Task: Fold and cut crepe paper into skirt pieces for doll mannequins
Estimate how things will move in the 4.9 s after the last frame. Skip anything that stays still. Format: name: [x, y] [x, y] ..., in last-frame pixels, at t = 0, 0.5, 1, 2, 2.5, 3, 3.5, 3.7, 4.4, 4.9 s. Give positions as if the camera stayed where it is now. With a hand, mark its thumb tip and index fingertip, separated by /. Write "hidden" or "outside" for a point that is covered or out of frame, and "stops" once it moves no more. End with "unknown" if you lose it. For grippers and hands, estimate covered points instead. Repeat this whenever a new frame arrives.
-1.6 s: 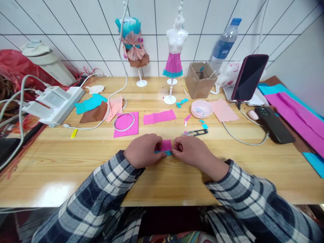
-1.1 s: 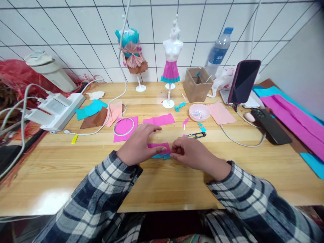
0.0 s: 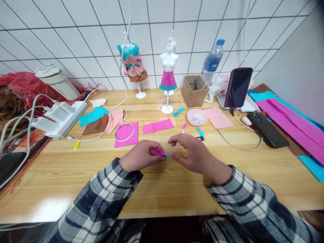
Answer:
pink crepe paper strip with turquoise trim: [156, 153] [147, 154] [149, 157] [151, 158] [152, 159] [152, 158] [152, 159] [153, 159] [158, 161] [165, 136]
black thread snips: [199, 138] [187, 143] [173, 149] [170, 151] [171, 151] [170, 150] [172, 144] [171, 143] [182, 139] [193, 127]
left hand: [167, 159]/[164, 158] [163, 149]/[158, 148] [163, 145]/[160, 145] [166, 151]/[163, 148] [166, 151]/[163, 146] [166, 151]/[164, 144] [166, 150]/[164, 141] [168, 151]/[166, 136] [171, 154]/[168, 133] [163, 117]/[157, 102]
right hand: [174, 152]/[171, 145] [184, 142]/[183, 143] [172, 150]/[170, 151] [171, 151]/[173, 157] [170, 150]/[172, 156] [169, 151]/[172, 156] [172, 145]/[175, 152] [173, 144]/[173, 148] [176, 143]/[172, 143] [166, 150]/[161, 143]

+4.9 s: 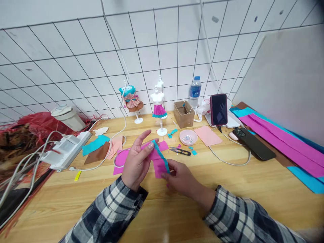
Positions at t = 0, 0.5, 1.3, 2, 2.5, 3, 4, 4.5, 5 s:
pink crepe paper strip with turquoise trim: [158, 161] [175, 159] [173, 163] [172, 160] [173, 160] [150, 158] [149, 168] [133, 152] [121, 154]
tiny pink paper scrap: [169, 185] [169, 185] [169, 185] [169, 185] [169, 185] [169, 185] [169, 185] [169, 185] [174, 168]
left hand: [154, 145]/[150, 132] [173, 166]/[179, 160] [174, 176]/[175, 169] [172, 179]/[175, 170] [170, 171]/[174, 169] [150, 163]/[152, 157] [143, 173]/[143, 168] [132, 157]/[126, 145] [118, 157]/[115, 143]
right hand: [161, 174]/[157, 167] [180, 153]/[172, 152] [184, 149]/[178, 147] [184, 149]/[179, 147] [186, 148]/[180, 146] [180, 158]/[175, 153] [163, 164]/[159, 163] [174, 167]/[171, 165] [169, 193]/[166, 192]

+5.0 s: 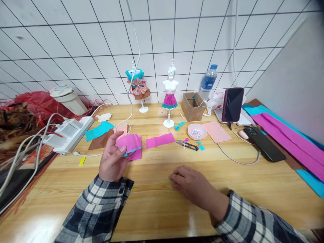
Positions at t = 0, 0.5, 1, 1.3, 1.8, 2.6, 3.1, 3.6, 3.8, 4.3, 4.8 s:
pink crepe paper strip with turquoise trim: [129, 144] [155, 157] [164, 171] [164, 172] [165, 173] [177, 169] stops
small turquoise paper piece: [201, 148] hidden hidden hidden hidden [203, 145] [173, 150] [169, 152] [169, 153] [173, 161] [174, 159]
tiny pink paper scrap: [181, 162] [186, 148] [192, 134] [193, 137] [195, 159] stops
left hand: [126, 147]/[123, 132] [152, 171]/[162, 169] [155, 157]/[156, 156] [157, 157]/[159, 156] [157, 164]/[158, 154] [164, 163]/[164, 162] [175, 148]/[173, 149] [168, 149]/[165, 153] [168, 151]/[167, 156] [174, 157]/[172, 163] [173, 155]/[173, 159]
right hand: [175, 184]/[172, 183] [188, 141]/[184, 139] [193, 134]/[193, 135] [194, 137]/[193, 138] [196, 147]/[189, 140] [207, 143]/[206, 145] [173, 150]/[173, 142] [177, 149]/[176, 143] [187, 146]/[185, 146] [173, 159]/[172, 158] [175, 156]/[173, 148]

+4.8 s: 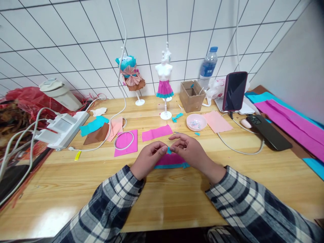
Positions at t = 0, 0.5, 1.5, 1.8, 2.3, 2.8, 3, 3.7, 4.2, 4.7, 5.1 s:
black thread snips: [183, 137] [183, 137] [183, 137] [183, 137] [183, 135] [182, 135] [185, 127] [178, 142] [177, 136] [165, 146] [167, 147]
small turquoise paper piece: [169, 151] [168, 148] [155, 140] [156, 140] [157, 141] [161, 143] [161, 143] [168, 148] [166, 146] [160, 142] [163, 143]
left hand: [168, 147]/[169, 151] [169, 148]/[166, 149] [155, 140]/[154, 142] [155, 140]/[155, 142] [156, 140]/[156, 142] [161, 143]/[158, 144] [161, 142]/[158, 144] [168, 149]/[165, 148] [165, 147]/[163, 149] [160, 143]/[159, 146] [163, 145]/[162, 147]
right hand: [170, 148]/[169, 140] [170, 147]/[169, 143] [171, 142]/[171, 144] [162, 154]/[161, 154] [171, 141]/[170, 143] [185, 138]/[185, 138] [190, 130]/[187, 133] [168, 149]/[170, 150] [173, 140]/[171, 141] [168, 149]/[168, 160] [167, 149]/[168, 159]

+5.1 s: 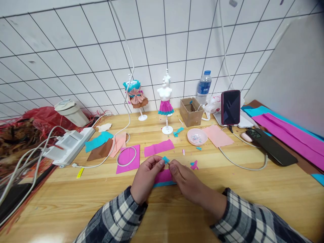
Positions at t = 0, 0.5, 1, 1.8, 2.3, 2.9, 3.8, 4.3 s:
black thread snips: [170, 164] [170, 164] [170, 164] [171, 163] [174, 159] [185, 152] [201, 153] [201, 153]
small turquoise paper piece: [166, 159] [166, 160] [168, 162] [169, 164] [166, 163] [158, 154] [148, 143] [148, 143]
tiny turquoise paper sliver: hidden hidden hidden hidden [169, 153] [169, 153] [168, 166] [168, 168]
left hand: [166, 161]/[164, 163] [166, 161]/[165, 163] [169, 162]/[167, 166] [170, 163]/[168, 166] [166, 162]/[164, 165] [143, 157]/[151, 152] [168, 166]/[167, 167] [167, 167]/[165, 170]
right hand: [170, 165]/[172, 176] [169, 165]/[173, 176] [170, 165]/[172, 175] [170, 165]/[172, 175] [175, 158]/[178, 170] [183, 155]/[181, 154] [169, 167]/[170, 171] [172, 167]/[172, 171]

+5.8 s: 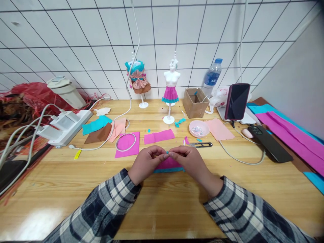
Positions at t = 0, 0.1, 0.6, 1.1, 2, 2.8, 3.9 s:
small turquoise paper piece: [149, 130] [149, 130] [149, 130] [149, 130] [149, 130] [149, 130] [160, 131]
left hand: [170, 155]/[166, 157] [168, 154]/[167, 157] [167, 156]/[166, 160] [166, 157]/[165, 159] [162, 156]/[165, 150] [142, 131]/[144, 129] [160, 130]/[161, 135]
right hand: [169, 153]/[168, 154] [169, 154]/[167, 154] [169, 155]/[168, 156] [170, 156]/[170, 158] [175, 149]/[171, 151] [200, 93]/[201, 94] [201, 138]/[198, 138]

